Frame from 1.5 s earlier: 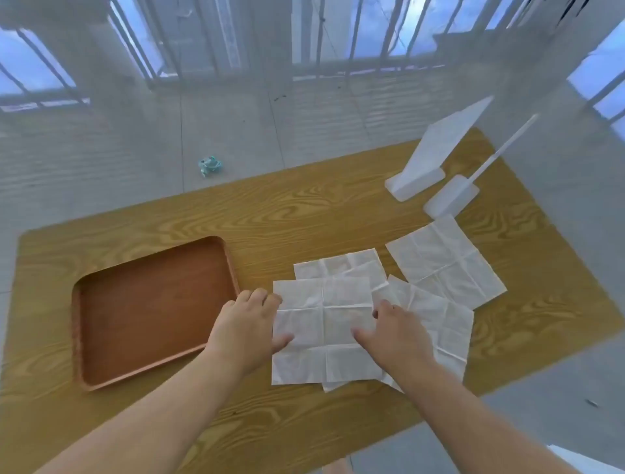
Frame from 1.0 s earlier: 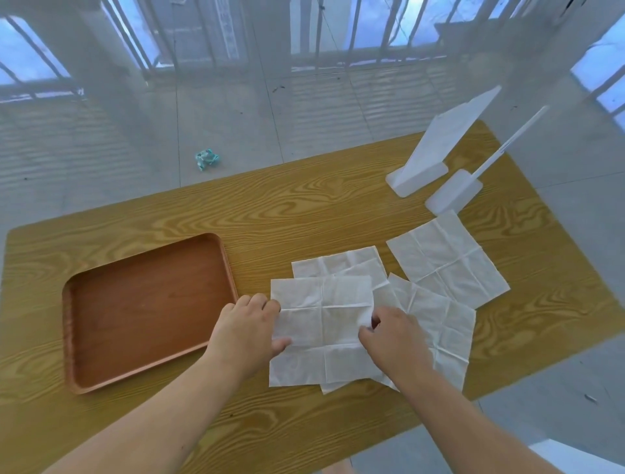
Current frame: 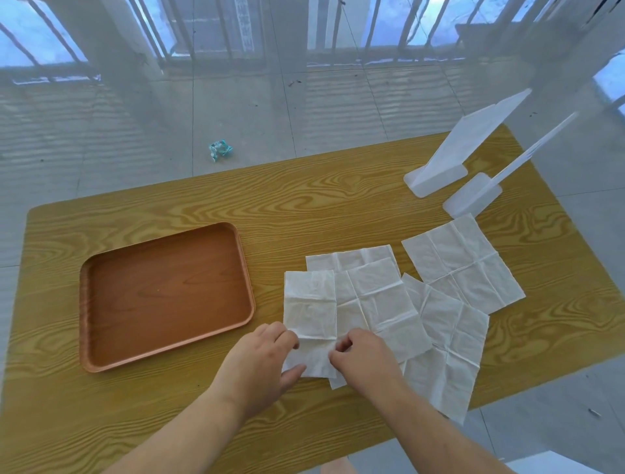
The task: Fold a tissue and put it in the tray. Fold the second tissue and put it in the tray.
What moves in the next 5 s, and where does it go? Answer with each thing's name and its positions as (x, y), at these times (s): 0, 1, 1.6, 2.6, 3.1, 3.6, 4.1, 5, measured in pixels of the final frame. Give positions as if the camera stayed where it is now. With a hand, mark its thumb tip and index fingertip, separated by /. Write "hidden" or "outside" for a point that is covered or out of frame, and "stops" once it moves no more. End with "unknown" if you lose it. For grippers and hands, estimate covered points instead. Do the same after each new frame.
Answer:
white paper tissue: (311, 323) (306, 325) (306, 326) (326, 273) (279, 278) (173, 293) (168, 288) (168, 288)
left hand: (308, 362)/(300, 343) (303, 345)/(296, 302) (286, 359)/(285, 333) (313, 272)/(314, 272) (261, 261)/(265, 266) (148, 292)/(139, 305) (217, 316)/(215, 305) (325, 293)/(315, 293)
right hand: (334, 352)/(338, 353) (325, 328)/(329, 325) (312, 364)/(318, 315) (339, 249)/(330, 244) (306, 265)/(276, 253) (190, 288)/(188, 286) (291, 308)/(296, 299) (415, 321)/(418, 322)

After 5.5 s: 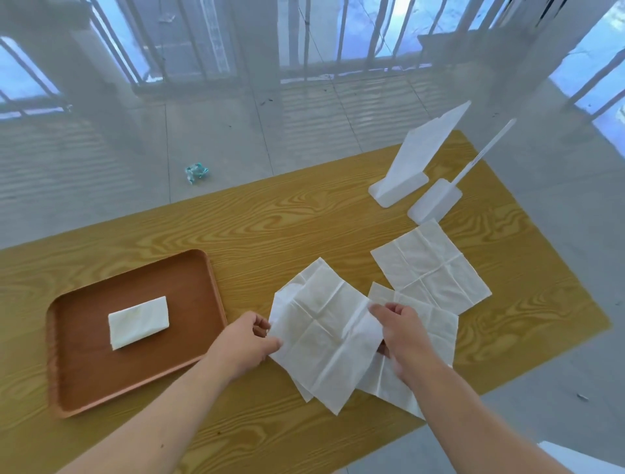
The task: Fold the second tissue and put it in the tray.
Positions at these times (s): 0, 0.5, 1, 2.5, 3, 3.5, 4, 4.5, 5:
white paper tissue: (325, 334) (334, 320) (309, 308) (266, 276) (285, 315) (289, 328) (294, 340) (300, 298) (307, 280)
left hand: (282, 342)/(269, 330) (292, 308)/(273, 301) (283, 291)/(292, 295) (221, 268)/(227, 279) (256, 341)/(246, 334) (262, 326)/(249, 335) (295, 381)/(278, 318) (296, 330)/(292, 297) (297, 301)/(295, 290)
right hand: (367, 306)/(374, 309) (363, 309)/(348, 299) (344, 287)/(326, 286) (319, 263)/(316, 269) (320, 333)/(330, 315) (307, 349)/(303, 348) (311, 349)/(313, 359) (318, 312)/(316, 308) (330, 274)/(321, 272)

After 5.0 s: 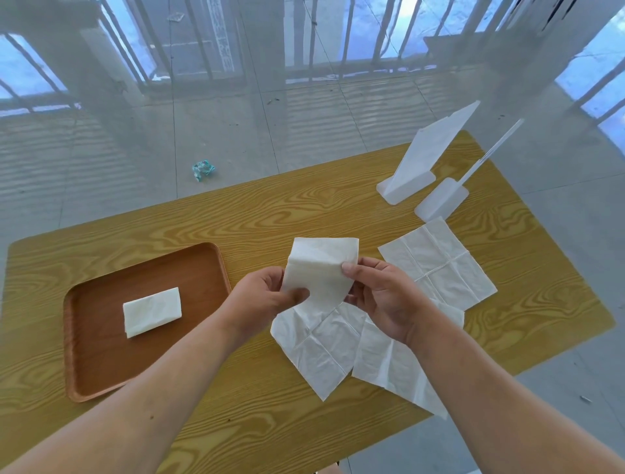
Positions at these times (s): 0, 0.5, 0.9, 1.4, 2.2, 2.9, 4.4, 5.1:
white paper tissue: (320, 271) (307, 300) (308, 302) (309, 289) (309, 327) (314, 315) (226, 307) (158, 312)
left hand: (309, 292)/(307, 282) (289, 285)/(297, 292) (294, 298)/(277, 271) (295, 295)/(296, 291) (293, 340)/(281, 328) (303, 337)/(297, 306) (191, 289)/(206, 294) (129, 323)/(104, 309)
right hand: (341, 266)/(332, 264) (331, 293)/(327, 295) (324, 302)/(334, 276) (319, 296)/(313, 295) (317, 338)/(336, 296) (331, 328)/(330, 325) (248, 302)/(214, 296) (165, 307)/(184, 293)

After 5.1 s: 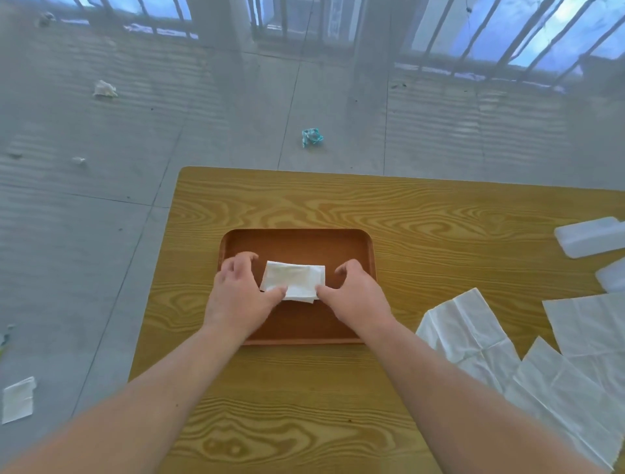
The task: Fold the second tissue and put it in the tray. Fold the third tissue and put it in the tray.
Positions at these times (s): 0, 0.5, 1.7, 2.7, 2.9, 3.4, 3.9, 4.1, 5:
white paper tissue: (471, 344) (471, 344) (485, 390) (469, 383) (469, 378) (463, 360) (463, 358) (468, 357) (472, 328)
left hand: (283, 289)/(258, 263) (362, 322)/(341, 295) (441, 363)/(424, 362) (423, 376)/(435, 350) (414, 392)/(430, 357) (407, 409)/(405, 376) (409, 391)/(409, 378) (421, 384)/(418, 374) (431, 353)/(425, 329)
right hand: (320, 286)/(336, 277) (449, 369)/(463, 347) (506, 406)/(497, 370) (458, 424)/(453, 392) (483, 401)/(477, 367) (478, 423)/(473, 415) (484, 413)/(480, 406) (475, 425)/(476, 398) (490, 370)/(483, 355)

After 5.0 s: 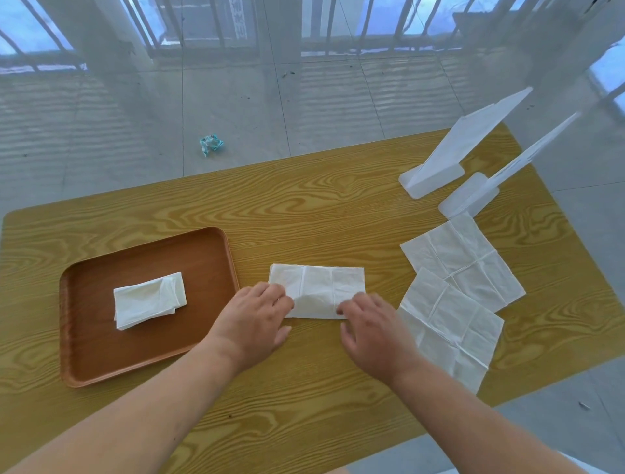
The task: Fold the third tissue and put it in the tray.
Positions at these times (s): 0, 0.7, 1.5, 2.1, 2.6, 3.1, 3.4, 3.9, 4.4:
white paper tissue: (317, 291) (320, 293) (312, 306) (314, 305) (298, 299) (301, 304) (292, 307) (236, 301) (137, 300)
left hand: (291, 326)/(288, 305) (298, 326)/(301, 312) (296, 343)/(298, 326) (300, 318)/(297, 300) (287, 284)/(287, 289) (283, 300)/(291, 305) (258, 286)/(280, 300) (219, 311)/(216, 291) (111, 298)/(100, 322)
right hand: (345, 324)/(340, 312) (334, 320)/(335, 327) (318, 322)/(321, 317) (321, 307)/(317, 286) (315, 296)/(311, 290) (313, 292)/(300, 287) (314, 306)/(294, 304) (254, 307)/(253, 302) (157, 287)/(169, 298)

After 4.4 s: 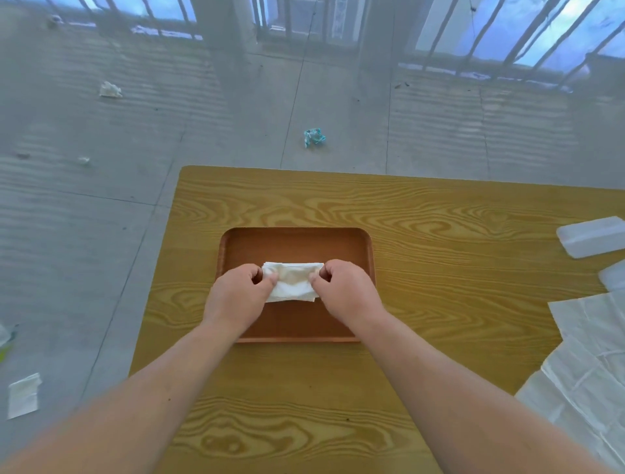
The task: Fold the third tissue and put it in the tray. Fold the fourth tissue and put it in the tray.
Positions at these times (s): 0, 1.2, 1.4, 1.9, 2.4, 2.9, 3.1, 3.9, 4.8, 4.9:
white paper tissue: (581, 403) (581, 403) (581, 419) (517, 380) (450, 386) (445, 379) (454, 371) (431, 334) (452, 323) (452, 326)
left hand: (272, 271)/(260, 290) (490, 401)/(492, 353) (516, 412)/(521, 365) (484, 394)/(485, 347) (450, 378)/(446, 330) (434, 383)/(431, 362) (462, 388)/(460, 356) (449, 336)/(443, 331) (456, 336)/(447, 294) (459, 332)/(447, 296)
right hand: (315, 274)/(324, 288) (553, 419)/(596, 403) (538, 427)/(565, 403) (522, 421)/(520, 382) (490, 398)/(482, 359) (496, 390)/(489, 388) (510, 386)/(510, 391) (467, 366)/(481, 334) (484, 332)/(488, 309) (483, 336)/(487, 308)

